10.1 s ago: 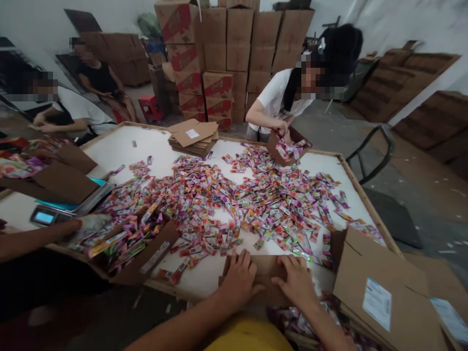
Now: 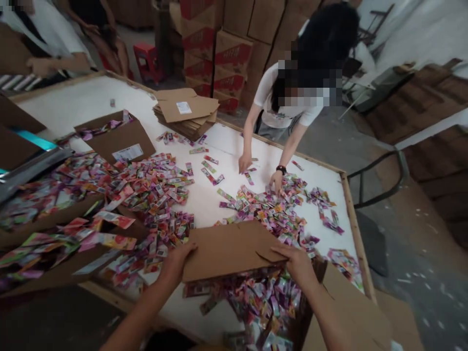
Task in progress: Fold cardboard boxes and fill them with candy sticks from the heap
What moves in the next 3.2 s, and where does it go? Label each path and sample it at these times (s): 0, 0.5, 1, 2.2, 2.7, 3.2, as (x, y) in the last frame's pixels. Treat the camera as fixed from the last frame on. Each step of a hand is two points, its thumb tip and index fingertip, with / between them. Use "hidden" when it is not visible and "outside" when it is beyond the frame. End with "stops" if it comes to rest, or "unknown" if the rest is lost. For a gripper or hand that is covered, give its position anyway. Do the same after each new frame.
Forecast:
brown cardboard box: (233, 251) (178, 289) (191, 291) (161, 275) (161, 274) (157, 281)
left hand: (193, 249)/(196, 246) (137, 306)/(125, 283) (149, 334)/(137, 298) (139, 271)/(137, 267) (136, 273)/(133, 271) (121, 293)/(137, 272)
right hand: (291, 261)/(272, 248) (242, 251)/(255, 225) (224, 247)/(227, 235) (169, 301)/(165, 297) (165, 276)/(183, 239) (171, 277)/(174, 258)

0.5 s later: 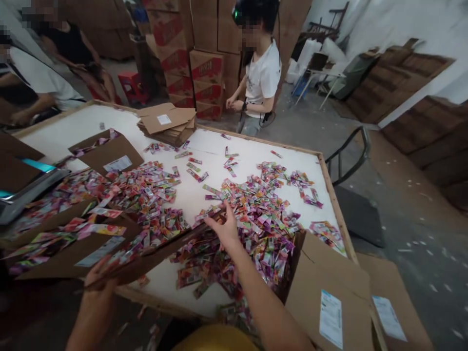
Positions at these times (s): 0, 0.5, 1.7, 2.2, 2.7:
brown cardboard box: (157, 252) (169, 253) (146, 249) (147, 250) (144, 256)
left hand: (124, 268)/(116, 257) (134, 282)/(123, 261) (129, 250)/(128, 249) (127, 253)/(125, 254) (114, 268)/(128, 253)
right hand: (208, 217)/(223, 200) (196, 219)/(201, 212) (150, 261)/(148, 261) (148, 247)/(164, 220) (156, 251)/(158, 237)

